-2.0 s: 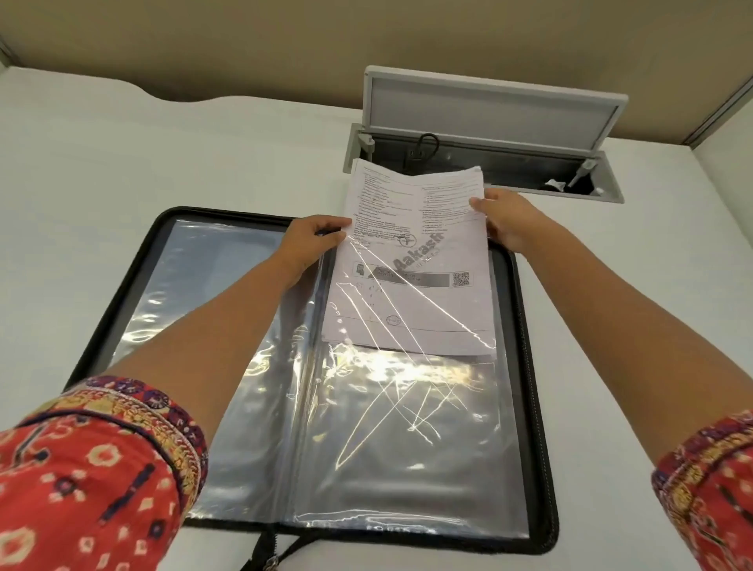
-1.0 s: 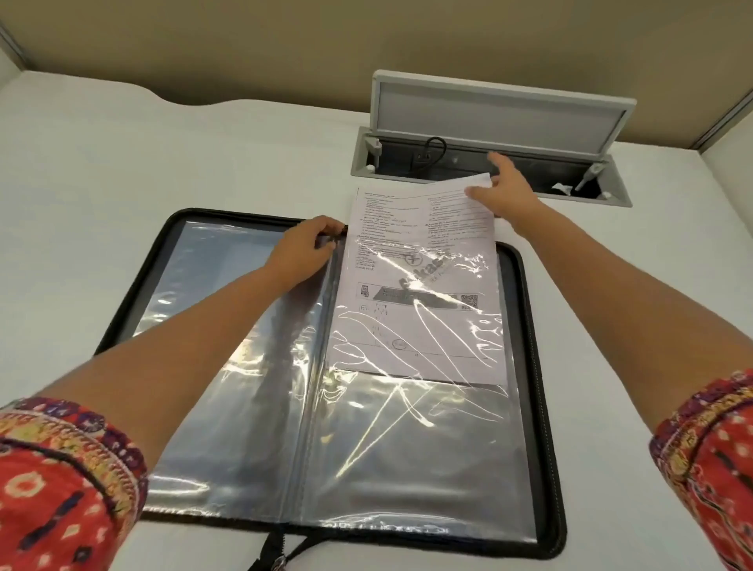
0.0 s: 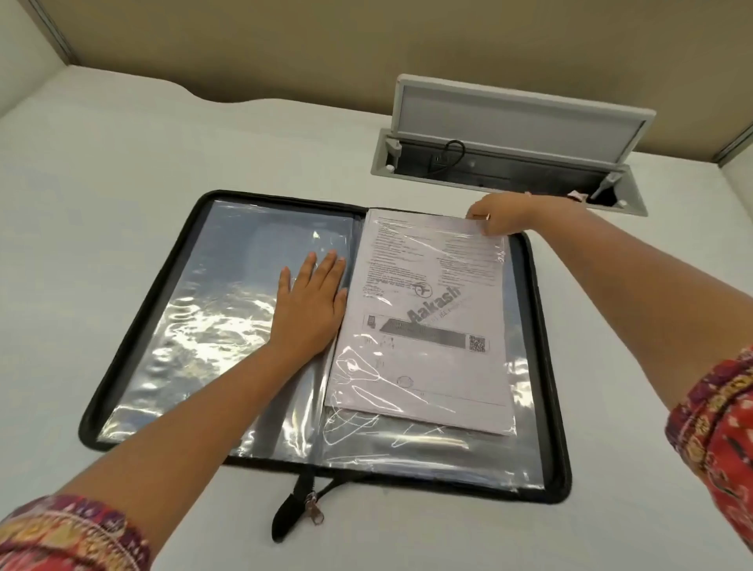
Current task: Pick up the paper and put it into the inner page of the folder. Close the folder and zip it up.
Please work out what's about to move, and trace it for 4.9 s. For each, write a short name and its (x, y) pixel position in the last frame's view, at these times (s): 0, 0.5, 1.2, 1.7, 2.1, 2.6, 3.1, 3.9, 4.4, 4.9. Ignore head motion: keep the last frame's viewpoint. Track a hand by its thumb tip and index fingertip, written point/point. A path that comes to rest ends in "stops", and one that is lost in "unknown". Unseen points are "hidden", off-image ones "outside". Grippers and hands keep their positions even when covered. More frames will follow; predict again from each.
printed white paper: (427, 313) (430, 327) (429, 341) stops
maroon and black zip folder: (335, 336) (335, 336) (335, 336) (335, 336) (335, 336) (335, 336) (335, 336) (332, 354) (308, 416) outside
left hand: (345, 287)/(339, 256) (343, 279)/(339, 250) (343, 277)/(340, 248) (343, 277)/(340, 248) (343, 278)/(339, 248) (343, 279)/(337, 243) (291, 328)/(289, 293) (144, 332)/(133, 329) (58, 263)/(90, 255) (290, 380)/(312, 315)
right hand: (485, 227)/(467, 224) (415, 218)/(437, 225) (435, 216)/(431, 219) (457, 222)/(453, 196) (465, 298)/(478, 277) (481, 366)/(491, 338) (481, 365)/(492, 336) (484, 365)/(492, 339) (482, 364)/(492, 336) (477, 350)/(488, 332)

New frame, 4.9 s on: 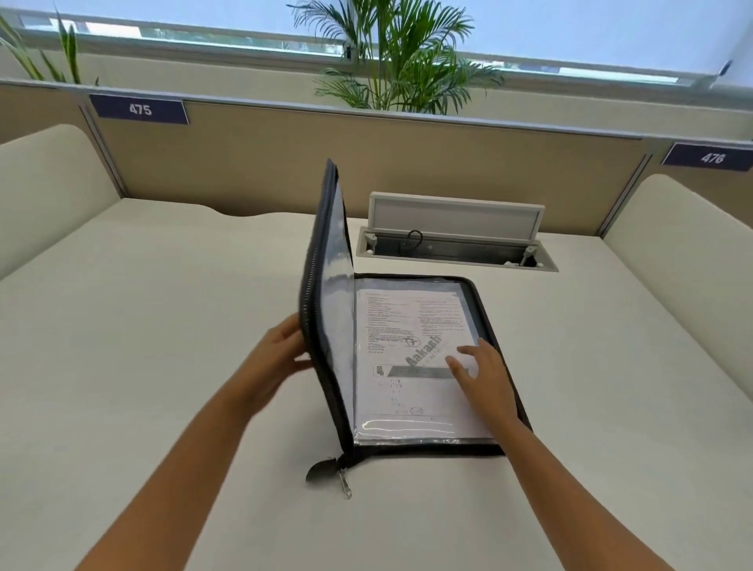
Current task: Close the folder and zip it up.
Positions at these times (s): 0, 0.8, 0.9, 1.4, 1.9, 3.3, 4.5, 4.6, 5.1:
maroon and black zip folder: (371, 347) (439, 348) (438, 352) (431, 357) (420, 342) stops
left hand: (330, 343)/(336, 318) (376, 382)/(379, 361) (375, 398)/(380, 368) (379, 431)/(385, 389) (352, 406)/(345, 369) (336, 454)/(324, 452) (335, 448)/(336, 436) (336, 448)/(337, 435) (327, 431)/(328, 432)
right hand: (448, 358)/(455, 348) (518, 326)/(492, 345) (524, 345)/(507, 351) (502, 390)/(513, 382) (499, 363)/(505, 354) (308, 469)/(343, 440) (329, 457)/(338, 450) (331, 453)/(341, 449) (369, 433)/(381, 443)

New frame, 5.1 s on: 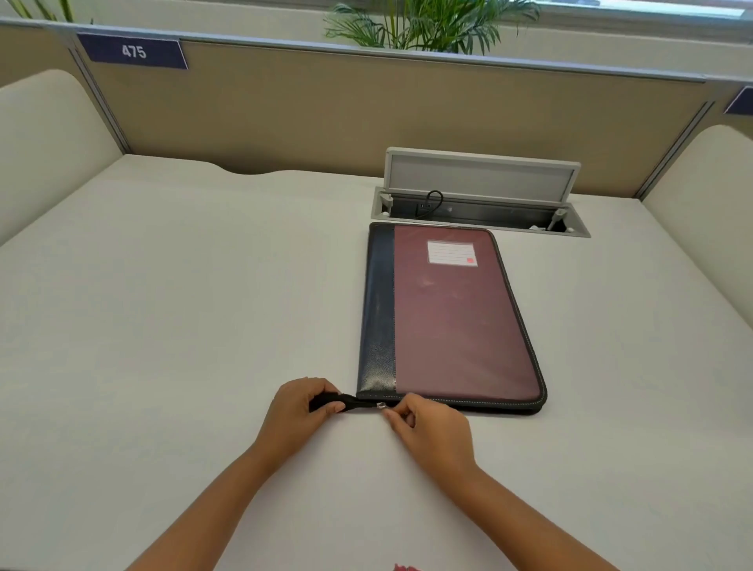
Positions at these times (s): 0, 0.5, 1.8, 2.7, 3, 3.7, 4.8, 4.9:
maroon and black zip folder: (445, 313) (445, 310) (447, 307) (433, 299) (426, 306) (417, 338) stops
left hand: (341, 404)/(342, 403) (340, 399)/(342, 401) (411, 405)/(399, 338) (396, 390)/(395, 340) (385, 401)/(381, 359) (372, 331)/(341, 304) (374, 326)/(345, 306) (373, 326)/(346, 310)
right hand: (385, 406)/(397, 415) (476, 418)/(489, 429) (547, 371)/(546, 377) (516, 307)/(514, 310) (505, 311)/(503, 316) (508, 357)/(506, 361) (470, 244)/(468, 243) (458, 240)/(457, 240)

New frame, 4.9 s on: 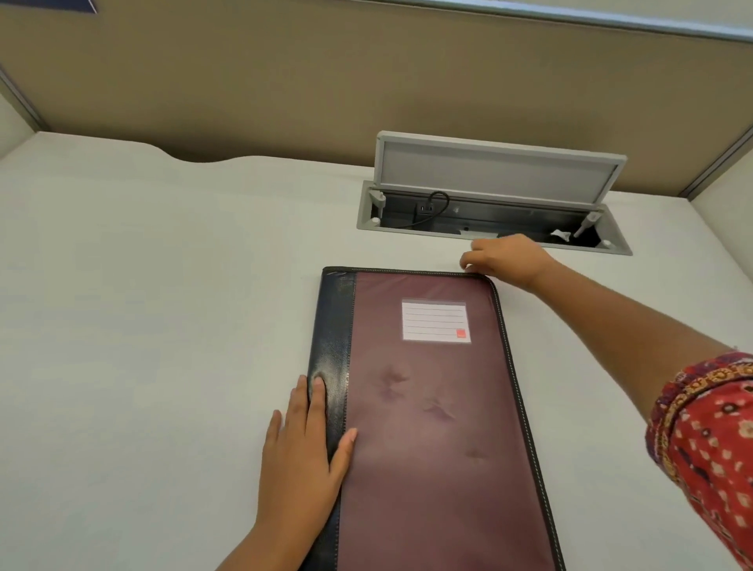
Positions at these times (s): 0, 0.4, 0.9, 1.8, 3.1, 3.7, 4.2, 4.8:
maroon and black zip folder: (421, 433) (442, 428) (451, 445) (451, 445) (451, 445) (445, 454) (437, 448) (407, 445)
left hand: (354, 421)/(320, 376) (360, 418)/(333, 393) (363, 419)/(342, 391) (366, 421)/(346, 397) (367, 422)/(347, 400) (373, 436)/(347, 375) (368, 435)/(348, 376) (363, 420)/(341, 376)
right hand: (469, 265)/(467, 262) (344, 268)/(351, 264) (466, 285)/(484, 297) (505, 308)/(519, 314) (510, 301)/(553, 334) (520, 308)/(548, 317) (468, 291)/(492, 287) (370, 232)/(375, 261)

